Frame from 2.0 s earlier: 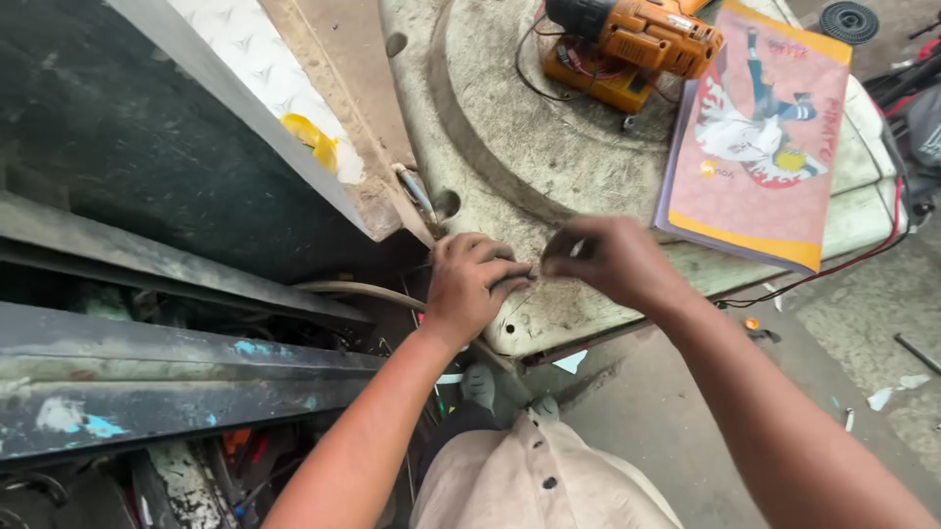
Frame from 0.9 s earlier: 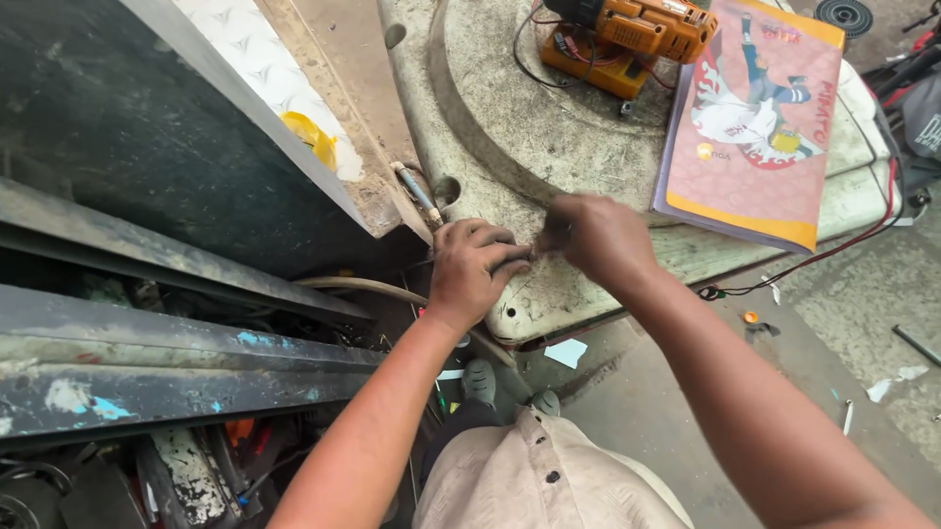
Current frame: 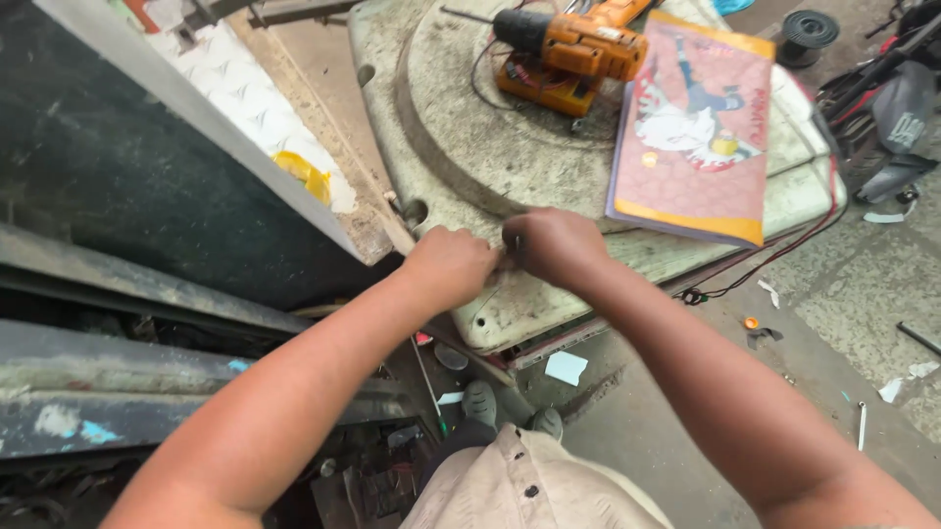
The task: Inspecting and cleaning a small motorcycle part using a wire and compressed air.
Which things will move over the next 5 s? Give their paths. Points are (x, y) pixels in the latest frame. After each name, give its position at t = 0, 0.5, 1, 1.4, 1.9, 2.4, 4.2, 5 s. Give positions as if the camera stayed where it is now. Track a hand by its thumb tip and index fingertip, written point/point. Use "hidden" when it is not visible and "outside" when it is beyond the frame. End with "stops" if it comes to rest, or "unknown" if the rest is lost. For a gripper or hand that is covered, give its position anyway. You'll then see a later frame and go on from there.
small dark metal motorcycle part: (498, 257) (492, 277) (506, 289) (546, 342) outside outside outside (792, 502)
reddish-brown sandpaper strip: hidden hidden hidden (616, 397) outside outside hidden hidden
left hand: (482, 272)/(475, 270) (476, 274)/(482, 272) (489, 295)/(490, 292) (535, 340)/(552, 348) (821, 525)/outside outside outside (805, 479)/(786, 501)
right hand: (515, 252)/(516, 247) (516, 256)/(520, 254) (520, 294)/(531, 280) (623, 404)/(630, 387) outside outside outside outside

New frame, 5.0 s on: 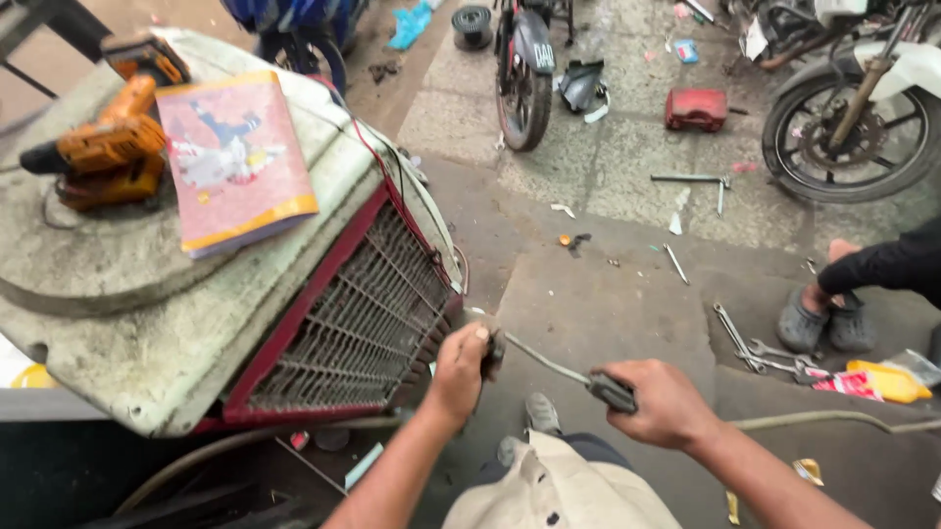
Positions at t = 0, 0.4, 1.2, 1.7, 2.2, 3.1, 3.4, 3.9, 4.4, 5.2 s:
small dark metal motorcycle part: (493, 350) (502, 333) (510, 296) (581, 309) (618, 303) (626, 303) (611, 274) (549, 241) (530, 231) (536, 240)
reddish-brown sandpaper strip: hidden hidden hidden (557, 390) (564, 381) (592, 373) (585, 347) (560, 333) (547, 327) (528, 334)
air blow gun with bent nozzle and hose: (610, 391) (615, 383) (618, 354) (652, 311) (652, 306) (698, 289) (787, 289) outside (925, 332) (704, 319)
left hand: (487, 329)/(493, 351) (502, 329)/(490, 336) (513, 305)/(502, 305) (569, 314)/(587, 329) (610, 307)/(614, 331) (616, 281)/(621, 296) (592, 256)/(608, 270) (534, 228)/(554, 235) (517, 222)/(538, 219) (520, 236)/(530, 228)
right hand: (615, 411)/(589, 374) (624, 402)/(599, 367) (628, 375)/(621, 359) (619, 323)/(634, 279) (622, 329)/(636, 282) (651, 306)/(673, 256) (731, 305)/(765, 218) (869, 315)/outside (827, 348)/(878, 264) (674, 332)/(667, 280)

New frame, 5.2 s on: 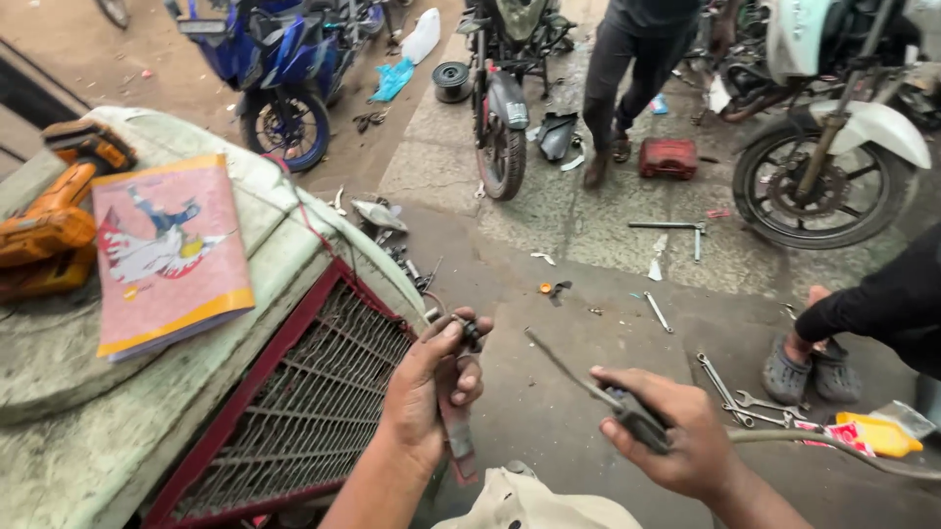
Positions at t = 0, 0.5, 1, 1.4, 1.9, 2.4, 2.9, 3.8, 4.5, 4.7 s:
small dark metal motorcycle part: (468, 332) (459, 348) (456, 354) (463, 351) (485, 378) (632, 507) (740, 464) (731, 431) (728, 431) (718, 434)
reddish-brown sandpaper strip: (457, 433) (447, 442) (446, 447) (452, 444) (465, 468) outside outside outside outside outside
air blow gun with bent nozzle and hose: (635, 417) (586, 419) (584, 423) (587, 422) (616, 454) outside outside outside outside outside
left hand: (450, 330)/(463, 318) (441, 344)/(452, 337) (439, 347)/(448, 345) (445, 349)/(454, 344) (472, 377)/(480, 369) (621, 491)/(635, 478) (737, 459)/(745, 453) (730, 426)/(734, 420) (724, 424)/(730, 420) (716, 429)/(722, 424)
right hand: (607, 429)/(599, 374) (563, 441)/(544, 396) (567, 444)/(545, 401) (572, 438)/(553, 396) (608, 475)/(582, 429) outside outside outside outside outside

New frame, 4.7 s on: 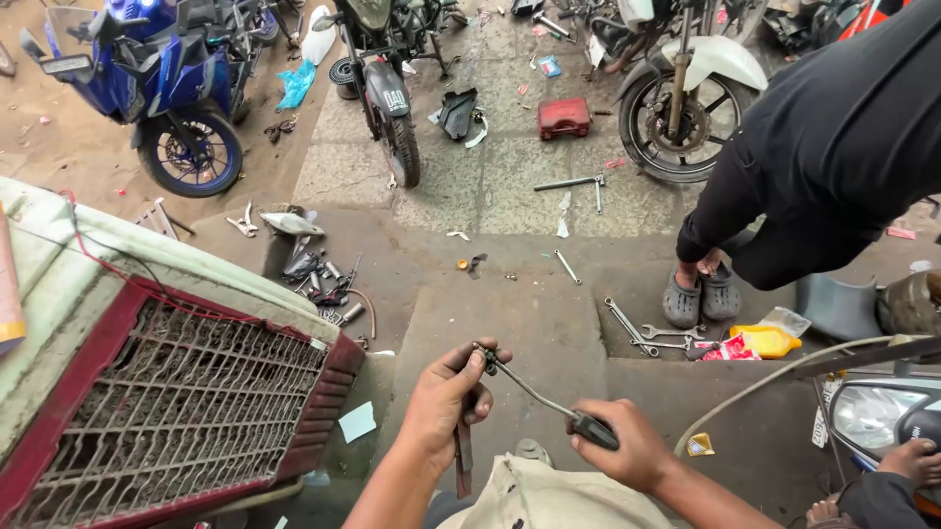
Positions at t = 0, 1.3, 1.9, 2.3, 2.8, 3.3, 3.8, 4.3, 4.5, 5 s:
small dark metal motorcycle part: (485, 357) (494, 361) (456, 356) (427, 351) (406, 315) (396, 318) (390, 335) (394, 326) (405, 339) (437, 328)
reddish-brown sandpaper strip: (463, 454) (468, 458) (449, 452) (418, 443) (394, 403) (376, 401) (368, 414) (374, 410) (393, 427) (434, 421)
air blow gun with bent nozzle and hose: (593, 429) (591, 435) (578, 420) (561, 404) (507, 411) (503, 395) (489, 403) (505, 390) (520, 400) (543, 389)
left hand: (479, 352)/(493, 348) (487, 356)/(504, 350) (448, 354)/(461, 346) (417, 347)/(440, 339) (392, 309)/(414, 303) (387, 314)/(404, 309) (384, 333)/(400, 328) (387, 329)/(400, 321) (397, 331)/(412, 323) (427, 329)/(440, 321)
right hand: (576, 443)/(578, 434) (572, 445)/(568, 430) (560, 434)/(555, 413) (540, 412)/(536, 389) (491, 420)/(486, 390) (487, 406)/(483, 384) (477, 414)/(469, 393) (490, 403)/(481, 383) (504, 408)/(490, 388) (530, 409)/(519, 393)

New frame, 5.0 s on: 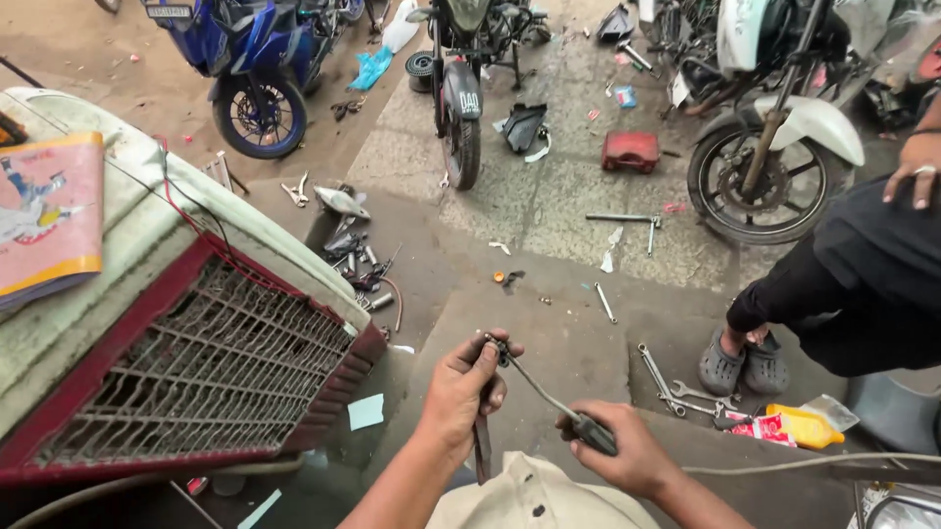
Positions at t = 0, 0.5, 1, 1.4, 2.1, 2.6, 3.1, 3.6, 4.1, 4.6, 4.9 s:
small dark metal motorcycle part: (498, 350) (490, 360) (491, 363) (500, 369) (499, 371) (488, 369) (479, 351) (491, 414) (586, 376) (460, 390) (298, 413)
reddish-brown sandpaper strip: (482, 444) (477, 450) (475, 458) (476, 453) (480, 461) (476, 468) (470, 441) (506, 459) (549, 481) (471, 509) outside
air blow gun with bent nozzle and hose: (593, 432) (584, 437) (591, 437) (591, 451) (598, 439) (598, 434) (821, 329) (699, 415) (656, 453) (534, 441) (482, 452)
left hand: (490, 349)/(502, 343) (480, 357)/(494, 353) (483, 360)/(495, 355) (491, 367)/(504, 362) (488, 372)/(500, 364) (476, 365)/(487, 358) (467, 353)/(480, 343) (487, 411)/(499, 400) (577, 379)/(598, 371) (456, 388)/(473, 390) (287, 415)/(310, 402)
right hand: (577, 450)/(566, 431) (571, 454)/(557, 434) (576, 453)/(561, 436) (581, 467)/(560, 437) (588, 459)/(561, 426) (590, 454)/(557, 423) (821, 311)/(790, 279) (693, 433)/(682, 391) (638, 473)/(622, 415) (529, 456)/(521, 390) (489, 460)/(450, 403)

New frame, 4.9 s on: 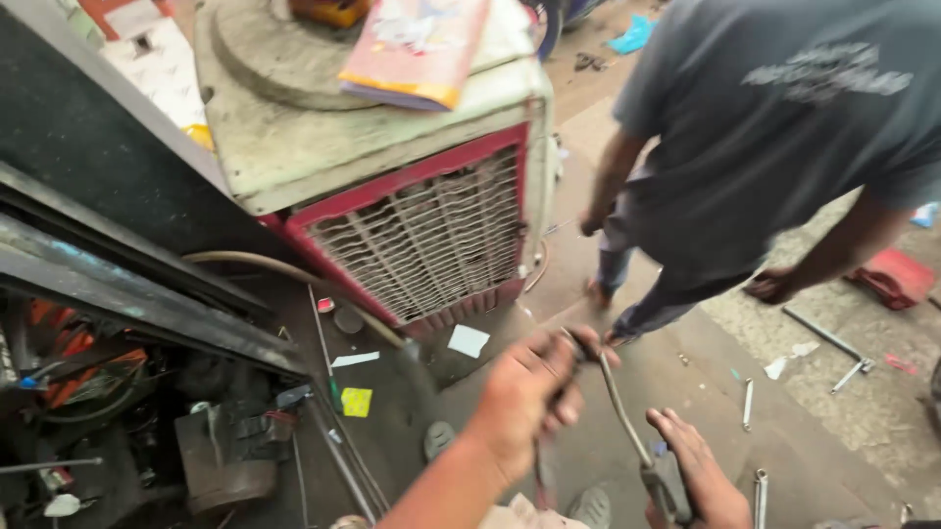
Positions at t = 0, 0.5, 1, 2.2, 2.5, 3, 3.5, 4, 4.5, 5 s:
small dark metal motorcycle part: (575, 347) (504, 336) (532, 357) (565, 395) (565, 392) (551, 391) (558, 395) (569, 376) (574, 384) (576, 392)
reddish-brown sandpaper strip: (543, 463) (465, 425) (496, 452) (519, 480) (521, 477) (517, 478) (513, 478) (533, 459) (533, 464) (528, 466)
air blow gun with bent nozzle and hose: (668, 486) (606, 475) (625, 495) (655, 523) (655, 516) (656, 528) (647, 528) (663, 497) (667, 509) (662, 520)
left hand: (566, 342)/(589, 344) (494, 321)/(515, 325) (525, 342)/(542, 348) (555, 377)/(573, 383) (558, 387)/(574, 391) (555, 392)/(565, 394) (555, 382)/(570, 385) (562, 364)/(578, 365) (568, 371)/(583, 376) (573, 380)/(587, 387)
right hand: (662, 496)/(665, 421) (616, 512)/(599, 429) outside/(612, 451) outside/(639, 474) outside/(638, 482) outside/(632, 488) outside/(631, 483) (633, 500)/(642, 456) (637, 515)/(645, 491) (636, 528)/(650, 526)

